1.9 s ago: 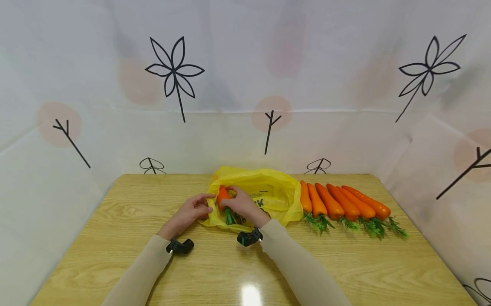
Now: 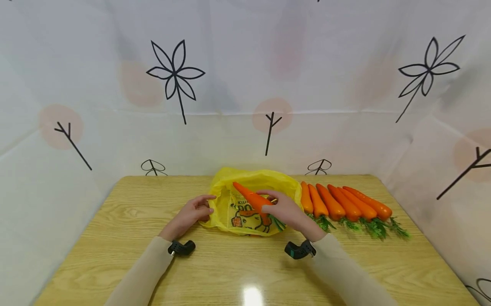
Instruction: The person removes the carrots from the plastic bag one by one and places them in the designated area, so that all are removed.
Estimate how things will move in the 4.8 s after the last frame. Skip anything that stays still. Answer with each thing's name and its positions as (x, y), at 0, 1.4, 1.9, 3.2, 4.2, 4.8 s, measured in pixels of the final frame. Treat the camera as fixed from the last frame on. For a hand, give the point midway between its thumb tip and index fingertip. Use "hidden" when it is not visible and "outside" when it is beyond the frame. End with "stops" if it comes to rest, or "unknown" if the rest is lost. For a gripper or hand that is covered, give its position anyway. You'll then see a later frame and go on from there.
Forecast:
orange carrot with green leaves: (256, 201) (346, 195) (382, 191) (379, 199) stops
right hand: (265, 202) (359, 198) (395, 192) (396, 202) (395, 200) (389, 195)

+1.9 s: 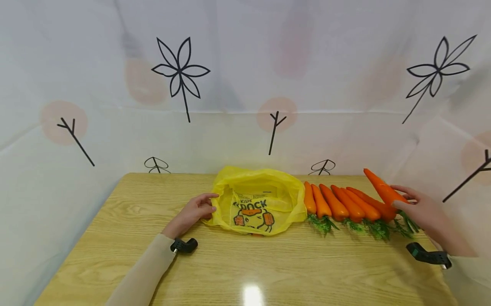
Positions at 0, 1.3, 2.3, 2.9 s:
orange carrot with green leaves: (387, 192) (383, 201) stops
right hand: (400, 194) (401, 204) (400, 202) (394, 197)

